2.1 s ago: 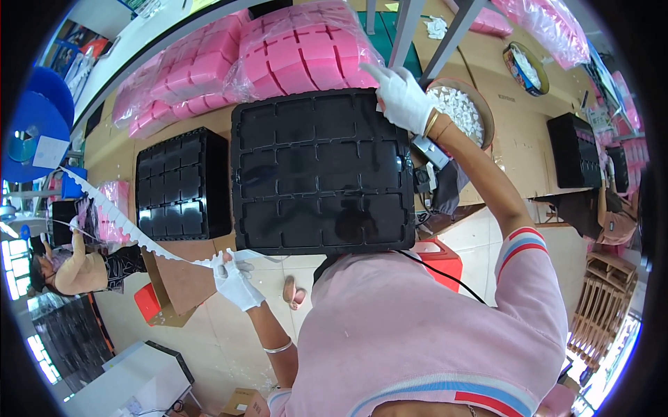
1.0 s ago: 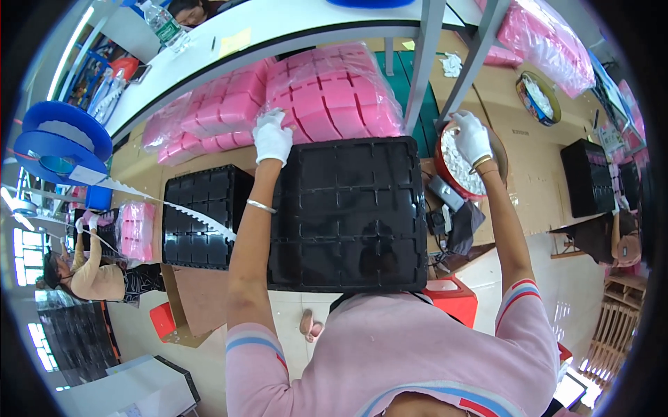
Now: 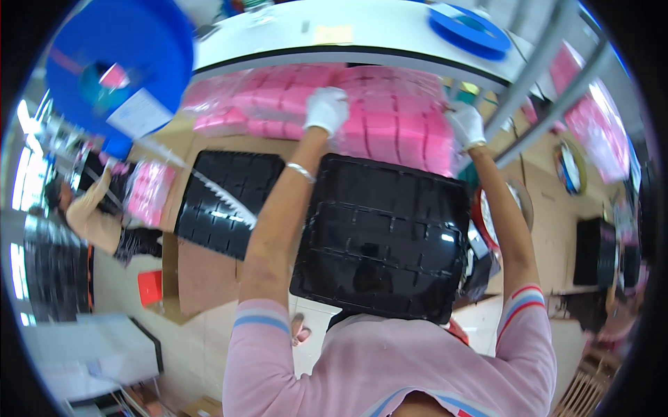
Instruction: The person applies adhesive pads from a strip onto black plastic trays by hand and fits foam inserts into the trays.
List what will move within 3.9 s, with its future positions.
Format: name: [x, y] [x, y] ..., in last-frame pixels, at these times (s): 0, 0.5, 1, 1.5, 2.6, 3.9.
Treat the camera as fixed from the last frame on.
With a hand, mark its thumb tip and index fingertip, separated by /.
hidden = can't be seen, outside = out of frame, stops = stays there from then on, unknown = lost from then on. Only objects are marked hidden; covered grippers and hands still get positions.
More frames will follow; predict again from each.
black plastic tray: [384, 236] [384, 236] [384, 236] [384, 236] [387, 238] [141, 233]
pink slotted foam insert: [395, 123] [398, 190] [391, 242] [389, 245] [388, 240] hidden
left hand: [344, 103]/[345, 101] [326, 218]/[324, 216] [308, 277]/[308, 274] [332, 274]/[335, 258] [316, 310]/[316, 273] [166, 285]/[170, 275]
right hand: [445, 108]/[446, 109] [450, 244]/[450, 242] [431, 310]/[428, 307] [423, 289]/[433, 271] [411, 330]/[430, 307] [344, 244]/[319, 229]

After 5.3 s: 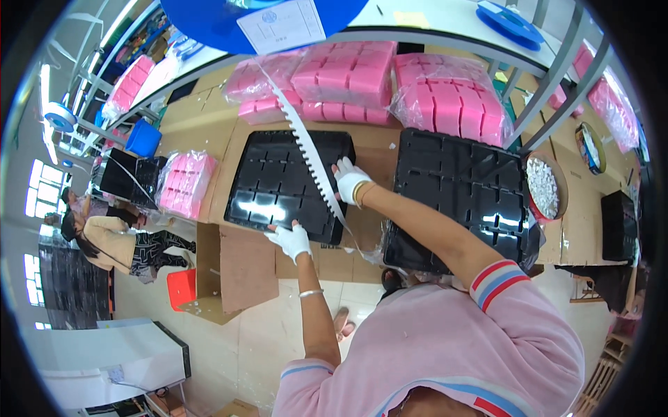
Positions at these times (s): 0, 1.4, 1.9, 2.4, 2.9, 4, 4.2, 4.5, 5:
white notched adhesive pad strip: [309, 151] [303, 182] [293, 179] [301, 167] [319, 162] [322, 166] [325, 171] [329, 178] [308, 195]
small white adhesive pad: hidden [407, 230] [420, 144] [413, 143] [419, 143] hidden hidden hidden hidden
left hand: [295, 220]/[269, 225] [396, 231]/[385, 220] [383, 250]/[378, 254] [398, 234]/[396, 231] [415, 231]/[411, 232] [407, 230]/[402, 229] [409, 233]/[404, 233] [416, 243]/[412, 242] [385, 262]/[383, 269]
right hand: [338, 197]/[336, 168] [418, 228]/[418, 224] [423, 138]/[424, 138] [417, 138]/[420, 137] [418, 140]/[421, 136] [430, 233]/[431, 227] [426, 235]/[426, 227] [426, 243]/[424, 238] [420, 246]/[420, 245]

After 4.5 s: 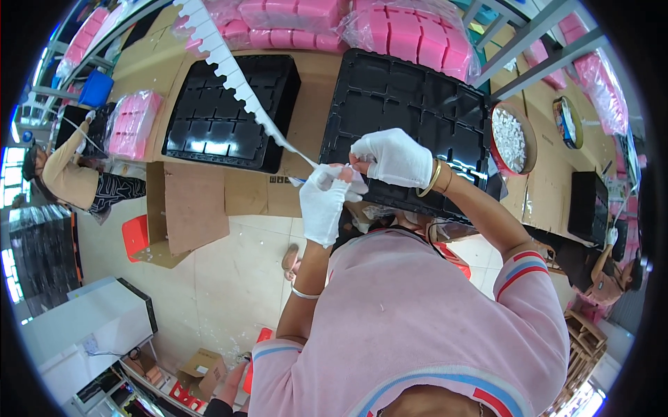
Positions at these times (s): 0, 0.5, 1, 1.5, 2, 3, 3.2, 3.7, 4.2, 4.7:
white notched adhesive pad strip: [245, 94] [228, 115] [270, 120] [267, 120] [250, 95] [288, 105] [281, 114] [296, 101] [288, 109] [304, 102]
small white adhesive pad: [350, 167] [348, 180] [345, 176] [341, 181] hidden hidden hidden hidden hidden hidden
left hand: [350, 168]/[346, 168] [317, 191]/[316, 198] [335, 186]/[332, 192] [335, 184]/[333, 189] [370, 180]/[368, 183] [394, 177]/[387, 169] [385, 172]/[377, 163] [392, 165]/[383, 152] [383, 170]/[374, 152] [407, 171]/[397, 157]
right hand: [361, 169]/[359, 163] [356, 174]/[357, 172] [351, 169]/[356, 167] [350, 175]/[355, 175] [385, 185]/[385, 177] [410, 178]/[409, 172] [409, 180]/[409, 176] [408, 171]/[407, 169] [516, 139]/[517, 137] [420, 170]/[420, 169]

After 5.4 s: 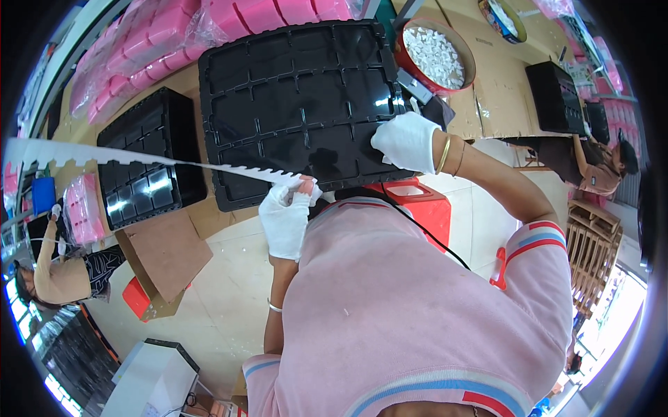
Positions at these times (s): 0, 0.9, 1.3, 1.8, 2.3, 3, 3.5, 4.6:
white notched adhesive pad strip: [177, 162] [179, 156] [177, 156] [176, 150] [174, 146] [176, 151] [190, 152] [118, 202]
small white adhesive pad: [385, 160] [382, 159] [402, 96] [379, 155] [379, 157] [379, 157] hidden hidden
left hand: [307, 182]/[308, 179] [307, 177]/[303, 175] [303, 175]/[299, 172] [301, 174]/[298, 170] [303, 170]/[301, 166] [305, 171]/[304, 168] [310, 169]/[307, 165] [237, 204]/[239, 200]
right hand: [390, 155]/[395, 149] [392, 166]/[389, 164] [413, 91]/[411, 88] [383, 149]/[385, 147] [384, 148]/[386, 145] [383, 150]/[387, 151] [462, 73]/[457, 60] [376, 34]/[377, 34]

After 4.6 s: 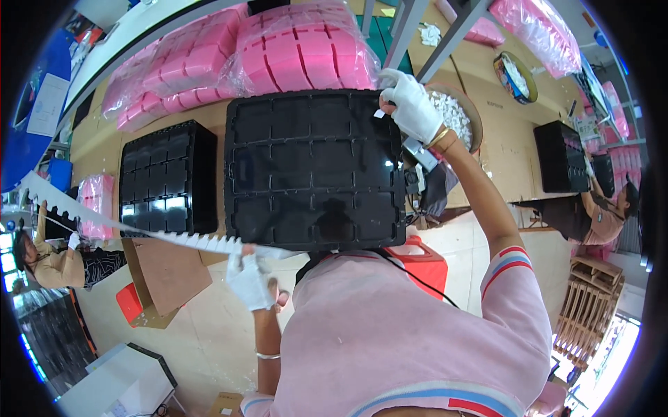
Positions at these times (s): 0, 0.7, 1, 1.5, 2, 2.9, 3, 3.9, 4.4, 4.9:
white notched adhesive pad strip: [146, 232] [135, 167] stops
pink slotted foam insert: [305, 57] [305, 57] [305, 57] [305, 57] [305, 57] [295, 60] [298, 59] [313, 157] [316, 164] [314, 171]
small white adhesive pad: [379, 114] [373, 111] [374, 112] [367, 132] hidden hidden hidden hidden hidden hidden
left hand: [244, 247]/[246, 243] [207, 242]/[192, 243] [238, 232]/[222, 223] [258, 165]/[257, 155] [253, 76]/[248, 65] [230, 47]/[228, 43] [233, 54]/[234, 47] [250, 223]/[243, 220] [252, 224]/[249, 222] [281, 153]/[265, 123]
right hand: [389, 105]/[390, 104] [379, 108]/[380, 108] [375, 112]/[379, 111] [376, 132]/[375, 128] [384, 73]/[384, 69] [347, 19]/[346, 21] [364, 33]/[361, 31] [388, 219]/[388, 218] [386, 229]/[385, 228] [342, 155]/[356, 117]

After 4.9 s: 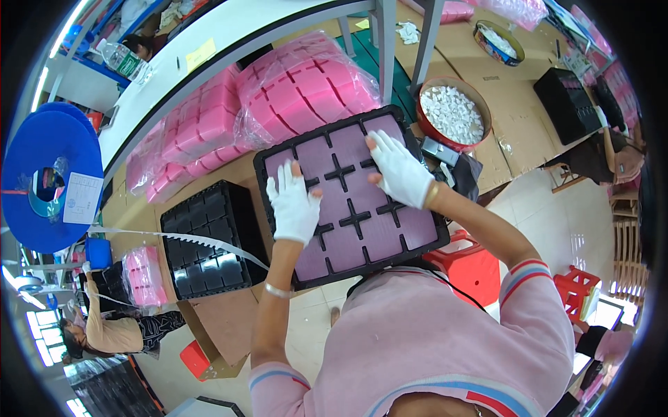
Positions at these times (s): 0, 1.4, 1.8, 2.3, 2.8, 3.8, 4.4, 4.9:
white notched adhesive pad strip: [193, 239] [193, 239] [193, 239] [193, 239] [193, 239] [174, 249] [189, 243] [177, 259]
black plastic tray: [350, 196] [338, 210] [146, 299] [197, 255] [201, 248] [197, 252] stops
pink slotted foam insert: [350, 196] [340, 207] hidden hidden hidden hidden hidden hidden
small white adhesive pad: hidden hidden hidden hidden hidden [261, 259] [266, 207] [284, 158]
left hand: [315, 190]/[293, 166] [322, 276]/[309, 252] [207, 349]/[204, 344] [223, 281]/[219, 286] [236, 269]/[220, 289] [242, 258]/[242, 258] [258, 269]/[266, 266] [272, 281]/[278, 279]
right hand: [371, 176]/[372, 138] [439, 260]/[430, 252] [260, 240]/[226, 213] [228, 207]/[216, 202] [247, 215]/[230, 202] [264, 252]/[264, 250] [272, 203]/[273, 199] [282, 150]/[285, 149]

